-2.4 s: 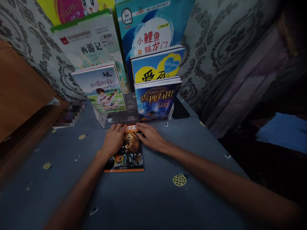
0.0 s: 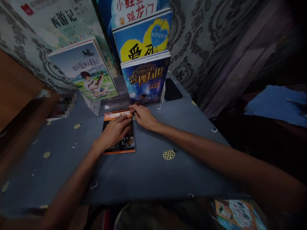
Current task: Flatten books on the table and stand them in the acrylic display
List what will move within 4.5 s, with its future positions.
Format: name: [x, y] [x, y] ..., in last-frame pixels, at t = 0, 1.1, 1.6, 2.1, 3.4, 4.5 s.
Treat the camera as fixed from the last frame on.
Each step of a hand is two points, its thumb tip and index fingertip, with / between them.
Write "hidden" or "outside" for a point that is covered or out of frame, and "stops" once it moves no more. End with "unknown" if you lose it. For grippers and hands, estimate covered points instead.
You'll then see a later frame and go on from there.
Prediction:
black and orange lion book: [118, 132] [118, 132] [118, 132] [115, 132] [118, 133] [88, 142]
left hand: [129, 126]/[133, 120] [127, 149]/[132, 143] [128, 153]/[132, 143] [119, 153]/[122, 141] [104, 128]/[105, 124] [73, 137]/[81, 138]
right hand: [135, 113]/[127, 108] [137, 136]/[129, 135] [133, 146]/[123, 146] [131, 151]/[125, 149] [134, 139]/[127, 127] [128, 138]/[110, 133]

